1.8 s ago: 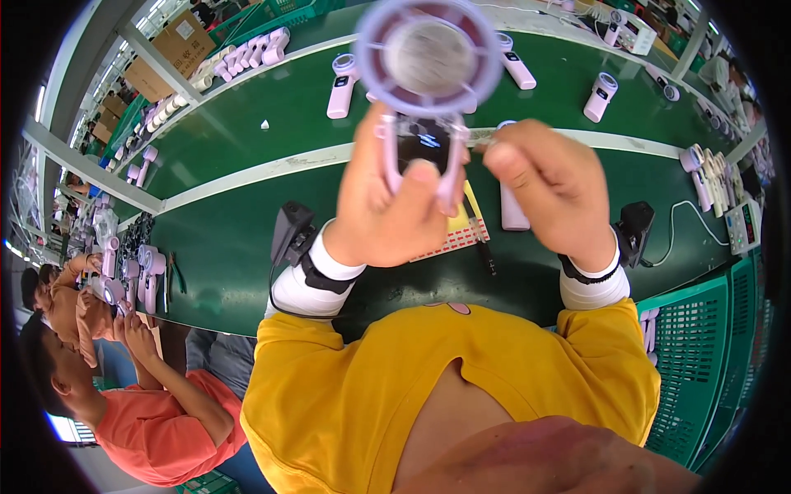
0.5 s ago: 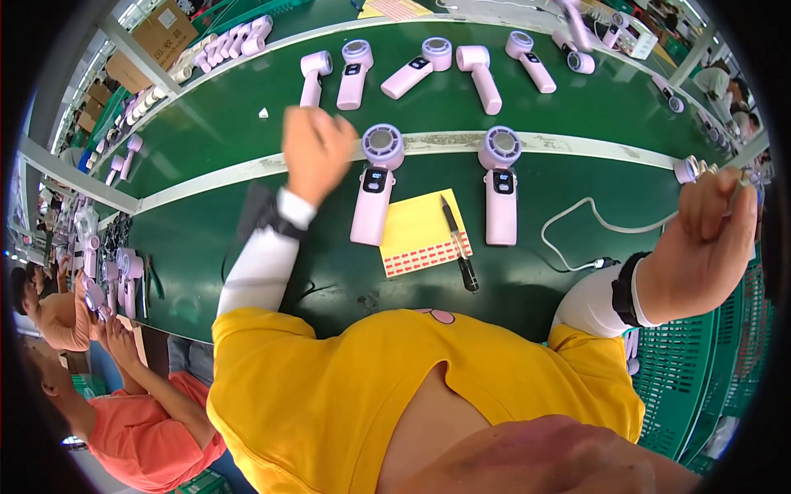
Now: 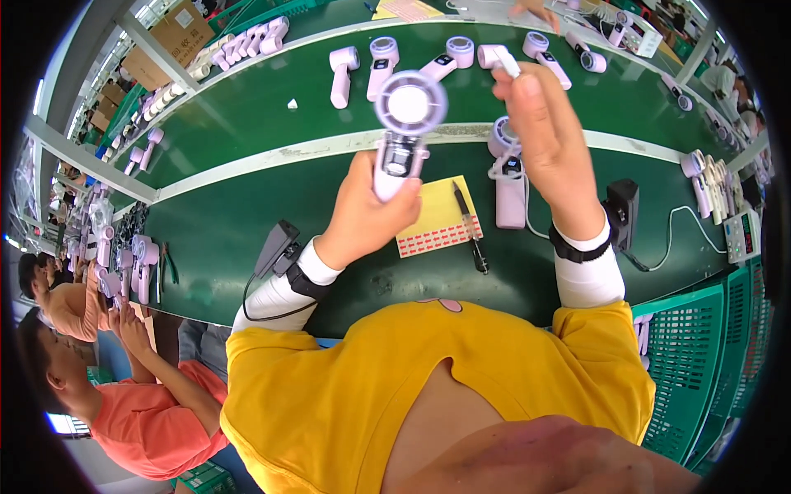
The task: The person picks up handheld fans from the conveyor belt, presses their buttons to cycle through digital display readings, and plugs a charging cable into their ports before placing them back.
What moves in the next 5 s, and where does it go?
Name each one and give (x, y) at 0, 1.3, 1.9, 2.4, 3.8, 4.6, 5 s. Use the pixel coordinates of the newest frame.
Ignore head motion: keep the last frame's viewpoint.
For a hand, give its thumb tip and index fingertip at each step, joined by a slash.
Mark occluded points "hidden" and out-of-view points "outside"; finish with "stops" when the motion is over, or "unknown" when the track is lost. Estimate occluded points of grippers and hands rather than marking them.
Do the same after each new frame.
lilac handheld fan: (403, 142) (214, 361) (252, 176) (418, 174) (157, 194) (338, 42) (373, 61)
white charging cable: (526, 198) (492, 123) (440, 136) (453, 209) (523, 178) (559, 158) (598, 164)
left hand: (419, 190)/(397, 172) (228, 406)/(189, 314) (286, 245)/(296, 161) (391, 182)/(424, 132) (173, 236)/(173, 161) (355, 55)/(348, 48) (379, 68)/(371, 62)
right hand: (525, 79)/(502, 79) (542, 149)/(513, 123) (453, 154)/(448, 153) (471, 208)/(481, 214) (561, 84)/(544, 95) (664, 93)/(642, 76) (718, 143)/(707, 118)

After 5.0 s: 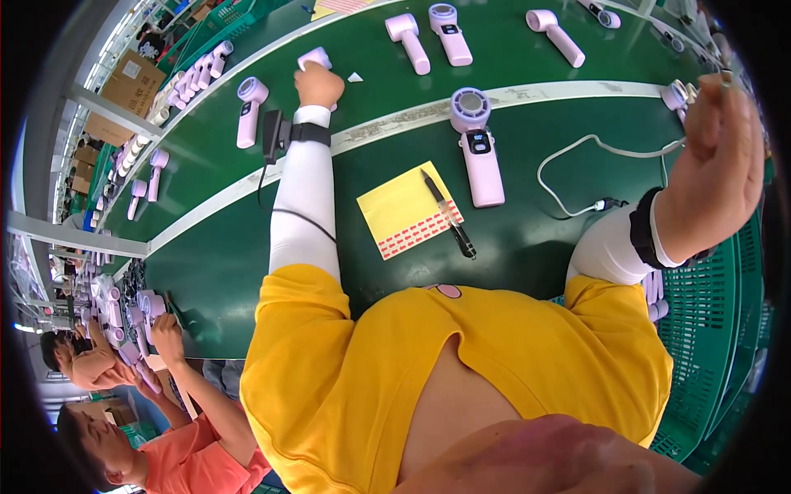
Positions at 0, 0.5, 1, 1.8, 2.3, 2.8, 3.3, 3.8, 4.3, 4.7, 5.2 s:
lilac handheld fan: (316, 65) (493, 14) stops
lilac handheld fan: (478, 147) (472, 134) (421, 174) (364, 170) (393, 207) (368, 240) (372, 205) (393, 161) (372, 207) (370, 205) (358, 210)
white charging cable: (593, 140) (612, 161) (491, 175) (431, 200) (462, 224) (419, 264) (432, 230) (461, 190) (435, 212) (431, 211) (411, 218)
left hand: (326, 70)/(316, 66) (489, 162)/(466, 149) (457, 208)/(420, 177) (413, 178)/(361, 141) (437, 223)/(397, 175) (411, 221)/(390, 183) (442, 224)/(389, 171) (437, 217)/(419, 186) (415, 232)/(418, 180) (414, 246)/(415, 181) (407, 249)/(408, 180)
right hand: (731, 105)/(713, 73) (720, 107)/(705, 70) (591, 62)/outside (410, 129)/(409, 74) (453, 78)/(397, 75) (392, 86)/(329, 131) (450, 63)/(399, 94) (443, 29)/(434, 34) (514, 94)/(425, 65) (508, 78)/(417, 59) (498, 65)/(394, 58)

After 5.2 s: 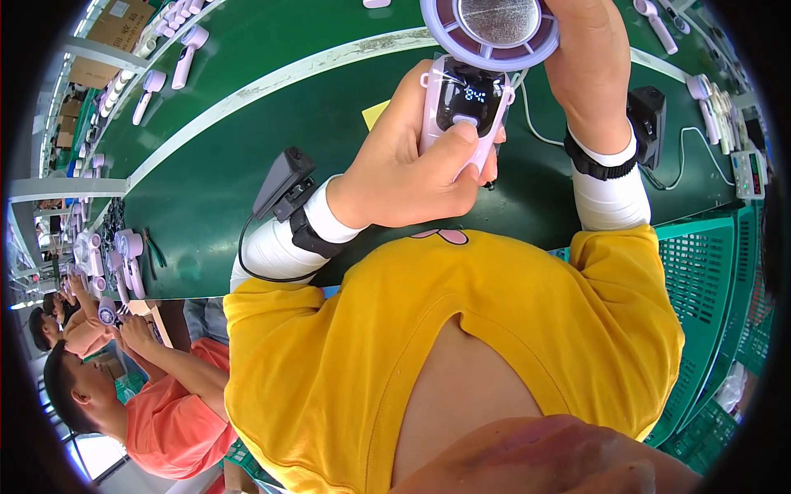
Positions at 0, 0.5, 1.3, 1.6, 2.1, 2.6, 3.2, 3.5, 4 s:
lilac handheld fan: (475, 77) (464, 70) (459, 77) (468, 77) (456, 62) (433, 52) (267, 113) (276, 119) (274, 120)
lilac handheld fan: (376, 2) (376, 2) (376, 2) (376, 2) (376, 2) (376, 2) (376, 2) (376, 2) outside
white charging cable: (524, 101) (527, 98) (525, 102) (529, 107) (503, 109) (517, 99) (519, 122) (497, 67) (502, 58)
left hand: (474, 151)/(484, 81) (473, 147)/(472, 77) (464, 161)/(467, 80) (482, 161)/(464, 86) (470, 132)/(434, 74) (462, 122)/(446, 92) (283, 136)/(271, 143) (289, 148)/(269, 158) (279, 132)/(261, 119)
right hand: (636, 1)/outside outside outside outside outside outside (485, 72)/(499, 84) (488, 1)/(506, 16) outside

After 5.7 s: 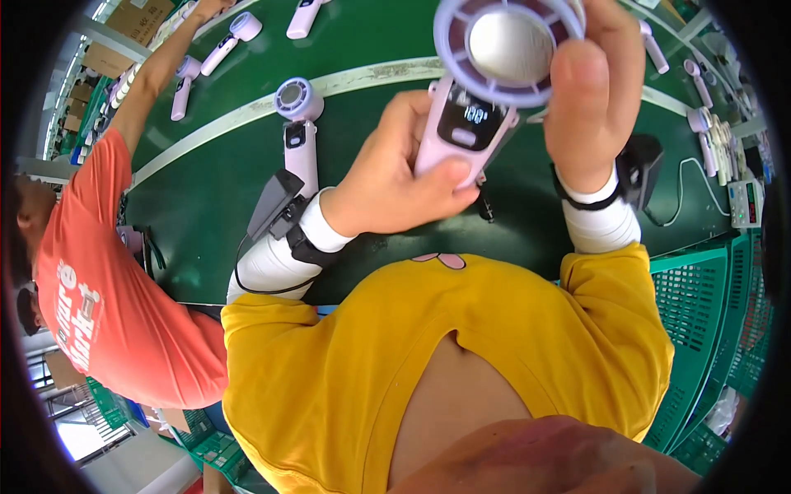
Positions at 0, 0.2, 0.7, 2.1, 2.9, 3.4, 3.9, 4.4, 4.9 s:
lilac handheld fan: (480, 101) (405, 117) outside (426, 36) (444, 33) (443, 30) (28, 193) (449, 12) (514, 0)
lilac handheld fan: (304, 15) (304, 15) (304, 15) (304, 15) (304, 15) (304, 15) (304, 15) (304, 15) outside
white charging cable: (536, 119) (520, 158) (556, 120) (553, 142) (559, 140) (489, 55) (591, 87) (650, 106) (649, 98)
left hand: (479, 198)/(466, 118) (379, 153)/(447, 111) outside/(143, 438) (434, 103)/(448, 27) (446, 97)/(450, 28) (454, 104)/(451, 34) (100, 219)/(145, 88) (466, 41)/(460, 35) (470, 3)/(456, 1)
right hand: (595, 35)/outside (535, 15)/(481, 5) (498, 23)/(479, 43) (503, 70)/(507, 96) (500, 67)/(511, 91) (490, 57)/(500, 84) (648, 10)/(614, 0) unknown

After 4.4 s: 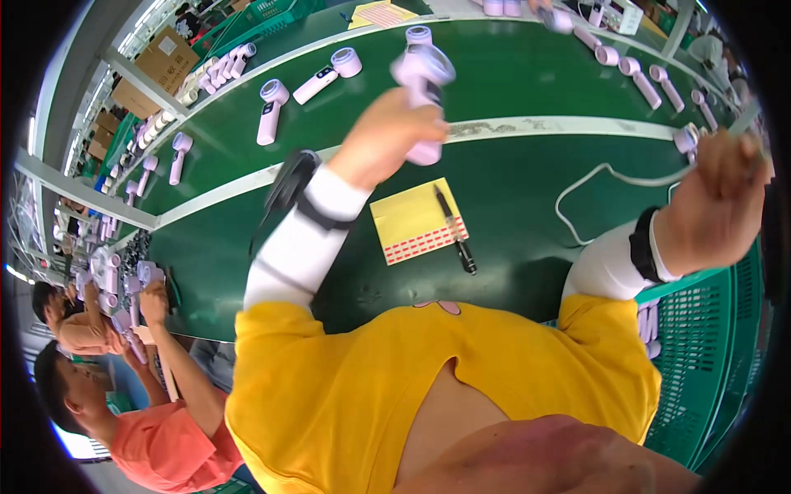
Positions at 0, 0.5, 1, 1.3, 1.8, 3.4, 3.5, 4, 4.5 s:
lilac handheld fan: (424, 99) (485, 70) stops
lilac handheld fan: (418, 38) (430, 51) (433, 57) (391, 161) (411, 190) (423, 203) (426, 218) (429, 220) (458, 206)
white charging cable: (603, 168) (610, 153) (589, 154) (525, 178) (480, 181) (472, 193) (490, 202) (525, 182) (589, 221)
left hand: (442, 122)/(438, 115) (459, 60)/(447, 59) (445, 77)/(441, 65) (409, 195)/(401, 158) (418, 240)/(416, 189) (426, 259)/(428, 203) (427, 274)/(428, 212) (426, 278)/(431, 207) (465, 255)/(476, 232)

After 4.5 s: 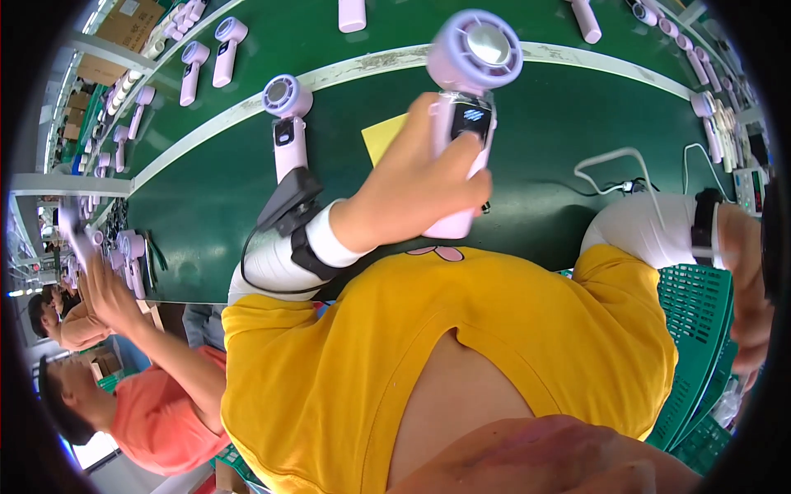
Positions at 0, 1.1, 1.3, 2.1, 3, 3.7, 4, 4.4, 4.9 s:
lilac handheld fan: (467, 123) (553, 174) stops
lilac handheld fan: (352, 14) outside (435, 38) (506, 92) (471, 106) (201, 456) (119, 298) (418, 72) (420, 62)
white charging cable: (624, 153) (644, 211) (641, 206) (558, 158) (554, 138) (537, 132) (521, 155) (526, 162) (516, 167)
left hand: (475, 182)/(489, 156) outside (452, 63)/(448, 48) (492, 191)/(473, 125) (483, 196)/(500, 143) outside/(133, 484) (156, 452)/(51, 246) (388, 93)/(436, 48) (397, 134)/(397, 29)

